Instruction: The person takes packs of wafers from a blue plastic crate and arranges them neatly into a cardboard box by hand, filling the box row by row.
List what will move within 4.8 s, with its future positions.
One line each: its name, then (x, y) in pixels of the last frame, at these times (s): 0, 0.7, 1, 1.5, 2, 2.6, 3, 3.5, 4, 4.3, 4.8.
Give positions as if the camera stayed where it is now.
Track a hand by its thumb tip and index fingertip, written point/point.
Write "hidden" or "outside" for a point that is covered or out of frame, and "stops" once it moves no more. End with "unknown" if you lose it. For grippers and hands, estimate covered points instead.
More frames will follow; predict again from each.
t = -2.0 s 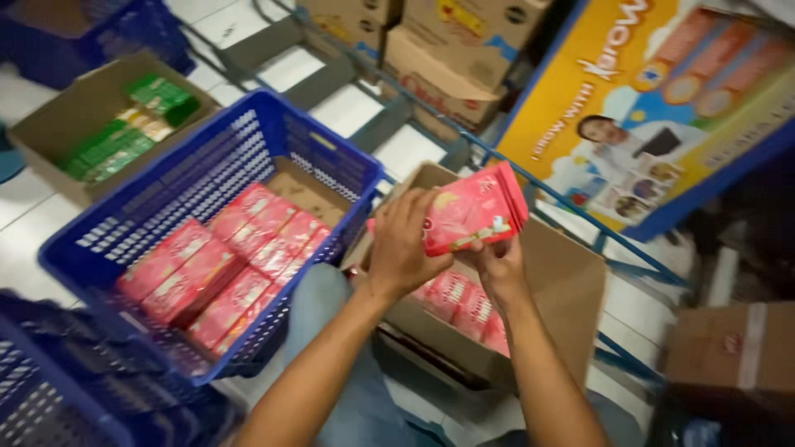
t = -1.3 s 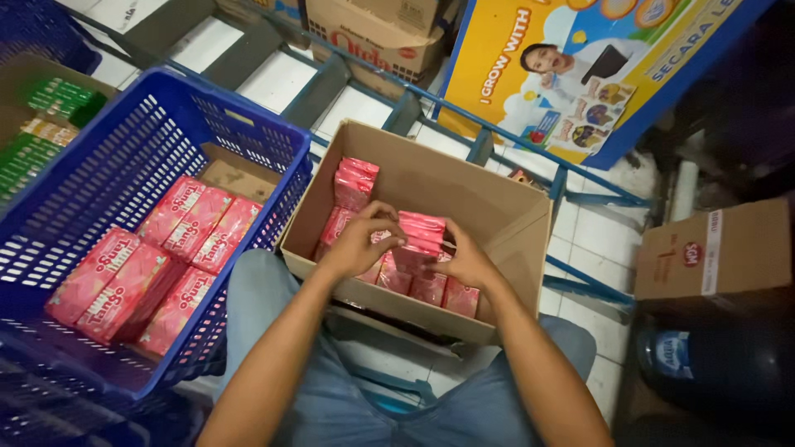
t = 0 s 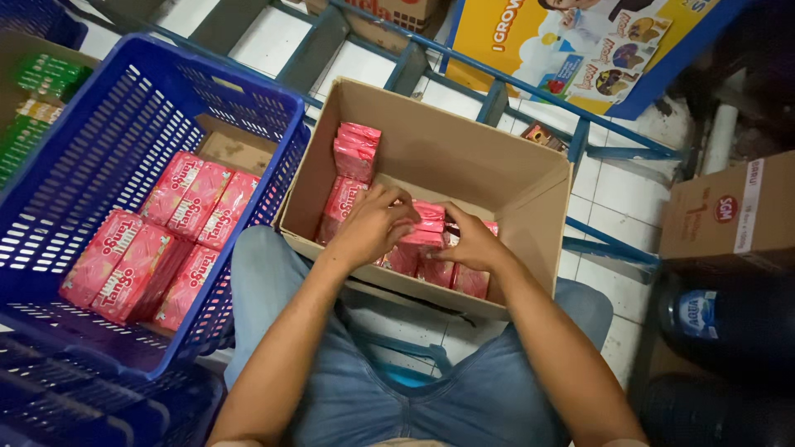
bunch of pink Tango wafer packs: (422, 227) (426, 227) (422, 234) (415, 248) (420, 243) (423, 239) (417, 235) (420, 228) (419, 237) (418, 233) (418, 241)
left hand: (409, 230)/(409, 224) (409, 233)/(407, 228) (406, 232)/(406, 229) (402, 227)/(408, 229) (394, 222)/(400, 215) (403, 233)/(402, 222) (398, 224)/(398, 220) (405, 234)/(404, 233) (408, 249)/(408, 245) (408, 241)/(410, 237) (406, 238)/(410, 234)
right hand: (427, 262)/(424, 211) (432, 262)/(424, 214) (438, 264)/(430, 219) (438, 271)/(424, 227) (438, 271)/(430, 219) (435, 267)/(430, 215) (433, 266)/(432, 211) (433, 265)/(434, 214) (429, 270)/(427, 221) (427, 265)/(426, 218) (425, 272)/(420, 221)

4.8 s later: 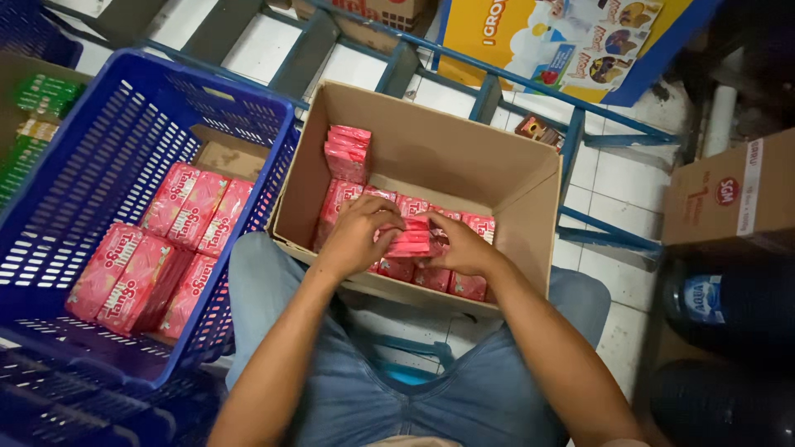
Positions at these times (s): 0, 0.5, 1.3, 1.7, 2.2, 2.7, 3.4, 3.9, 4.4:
bunch of pink Tango wafer packs: (407, 237) (412, 211) (381, 155) (379, 156) (381, 157) stops
bunch of pink Tango wafer packs: (137, 284) (137, 284) (137, 284) (137, 284) (137, 284) (137, 284) (137, 284) (142, 289) (152, 291)
left hand: (397, 235)/(401, 231) (337, 195)/(335, 194) (286, 205)/(278, 179) (285, 205)/(278, 178) (287, 205)/(279, 180) (290, 211)/(280, 184) (159, 266)/(152, 253) (155, 291)/(138, 274) (174, 286)/(130, 270)
right hand: (419, 268)/(411, 217) (432, 248)/(435, 198) (387, 183)/(398, 145) (382, 181)/(402, 145) (383, 181)/(406, 164) (406, 209)/(399, 210) (299, 267)/(294, 239) (352, 259)/(345, 234) unknown

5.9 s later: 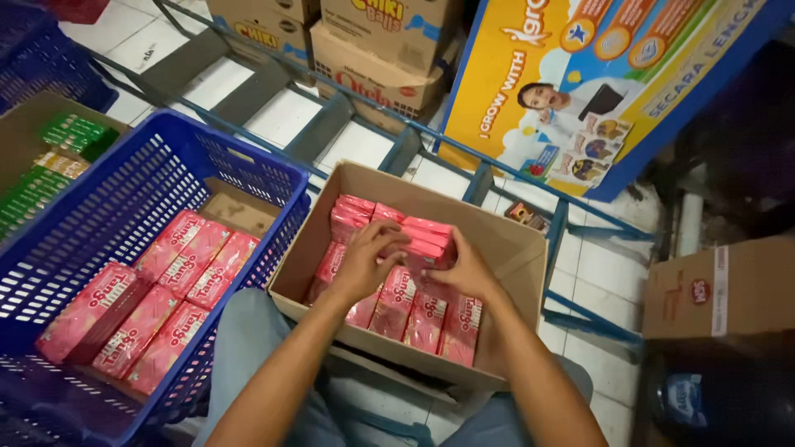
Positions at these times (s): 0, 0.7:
bunch of pink Tango wafer packs: (425, 243) (421, 261)
left hand: (405, 256)/(409, 240) (404, 264)/(404, 259)
right hand: (421, 276)/(433, 233) (427, 293)/(425, 246)

